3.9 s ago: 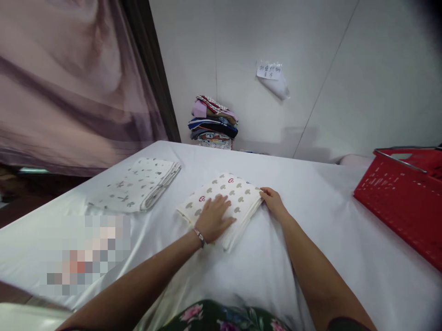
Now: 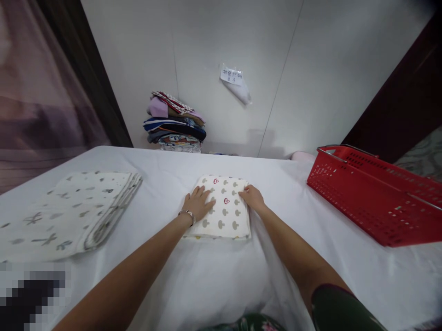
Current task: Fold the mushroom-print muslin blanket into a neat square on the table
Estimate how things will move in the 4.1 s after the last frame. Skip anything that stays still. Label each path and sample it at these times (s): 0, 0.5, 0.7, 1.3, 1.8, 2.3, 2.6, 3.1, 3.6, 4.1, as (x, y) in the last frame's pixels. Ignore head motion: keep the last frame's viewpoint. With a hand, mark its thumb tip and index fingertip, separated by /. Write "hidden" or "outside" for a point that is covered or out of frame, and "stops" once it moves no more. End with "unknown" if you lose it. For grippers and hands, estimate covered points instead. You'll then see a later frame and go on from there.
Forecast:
right hand: (241, 192)/(244, 191) (245, 189)/(246, 194) (245, 190)/(247, 195) (242, 188)/(246, 193) (248, 184)/(247, 186) (247, 183)/(247, 187) (247, 184)/(247, 187) (247, 185)/(247, 188) (231, 197)/(231, 187) (232, 196)/(233, 187)

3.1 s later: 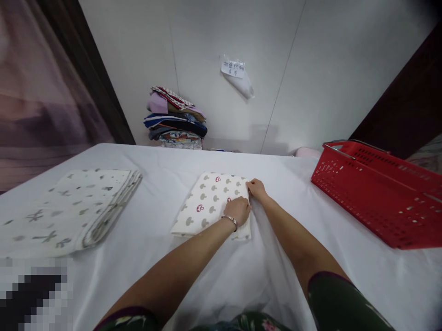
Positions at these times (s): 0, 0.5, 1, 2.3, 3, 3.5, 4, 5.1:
mushroom-print muslin blanket: (216, 202) (214, 204) (220, 207) (209, 211) (202, 212) stops
left hand: (250, 205)/(247, 209) (252, 229)/(250, 223) (200, 204)/(194, 198) (184, 210)/(184, 204) (151, 232)/(162, 221) (156, 228)/(165, 220) (189, 240)/(193, 230) (210, 235)/(214, 231)
right hand: (248, 183)/(248, 185) (231, 195)/(231, 184) (232, 195)/(233, 185) (230, 222)/(229, 207) (222, 246)/(214, 242) (223, 241)/(219, 238) (226, 260)/(215, 253) (235, 228)/(231, 225)

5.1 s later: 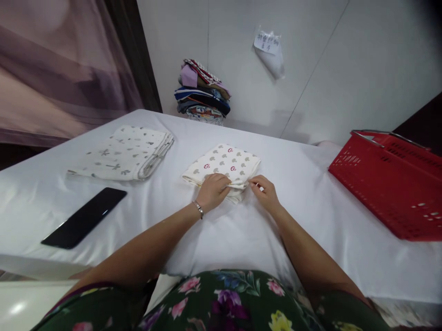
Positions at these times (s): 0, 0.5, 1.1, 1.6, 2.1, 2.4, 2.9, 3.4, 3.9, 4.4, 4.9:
left hand: (229, 187)/(232, 185) (233, 189)/(238, 184) (234, 189)/(238, 186) (233, 186)/(235, 183) (233, 185)/(235, 183) (233, 188)/(236, 185) (234, 191)/(236, 185) (235, 199)/(239, 188) (234, 194)/(237, 192) (211, 184)/(215, 182) (189, 178)/(196, 171)
right hand: (250, 186)/(246, 184) (242, 194)/(239, 193) (245, 191)/(240, 192) (247, 189)/(241, 185) (242, 191)/(237, 187) (244, 191)/(239, 189) (240, 192)/(240, 194) (245, 195)/(240, 196) (248, 188)/(242, 179) (235, 204)/(230, 191) (236, 206)/(228, 197)

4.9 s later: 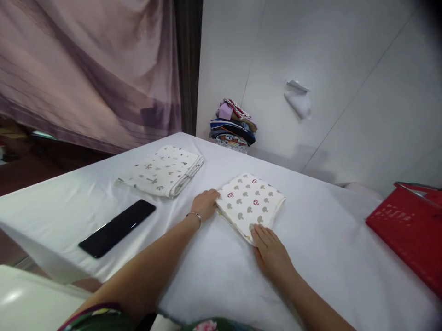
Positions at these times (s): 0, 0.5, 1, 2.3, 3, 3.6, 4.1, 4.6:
mushroom-print muslin blanket: (249, 204) (245, 204) (242, 198) (239, 190) stops
left hand: (214, 202)/(221, 197) (215, 191)/(213, 189) (218, 177)/(219, 167) (265, 206)/(264, 206) (251, 209)/(255, 204) (258, 205)/(255, 207) (259, 212)/(255, 212) (260, 211)/(256, 211)
right hand: (258, 246)/(250, 232) (277, 198)/(274, 193) (273, 199)/(272, 198) (268, 210)/(269, 202) (272, 215)/(271, 207) (272, 211)/(269, 210) stops

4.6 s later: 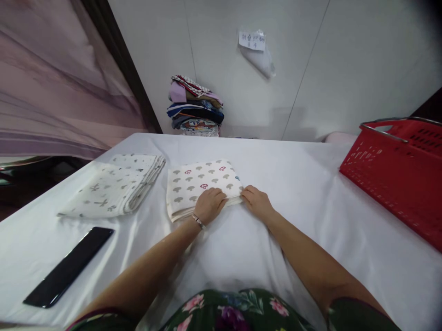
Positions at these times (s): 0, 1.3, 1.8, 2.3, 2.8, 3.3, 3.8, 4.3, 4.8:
left hand: (227, 199)/(225, 199) (237, 197)/(238, 197) (238, 196)/(240, 197) (239, 196)/(242, 197) (237, 194)/(238, 194) (239, 194)/(241, 196) (240, 194)/(243, 197) (237, 199)/(241, 191) (228, 197)/(227, 197)

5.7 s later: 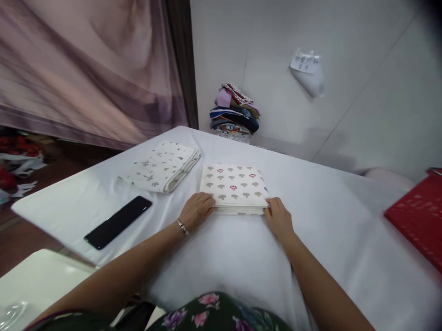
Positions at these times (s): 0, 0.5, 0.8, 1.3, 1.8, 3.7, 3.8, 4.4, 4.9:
mushroom-print muslin blanket: (234, 188) (233, 188) (234, 188) (231, 188) (232, 188) (251, 183) (252, 184) (255, 193) (251, 195)
left hand: (216, 207)/(215, 205) (214, 201)/(213, 202) (228, 200)/(226, 187) (227, 200)/(226, 187) (228, 195)/(226, 185) (227, 160)/(224, 166) (226, 163)/(223, 170) (234, 192)/(224, 184) (226, 198)/(222, 192)
right hand: (269, 208)/(265, 201) (269, 209)/(266, 203) (269, 211)/(266, 205) (238, 183)/(244, 171) (242, 183)/(250, 174) (274, 175)/(281, 175) (275, 176)/(282, 177) (282, 199)/(290, 196) (227, 219)/(228, 201)

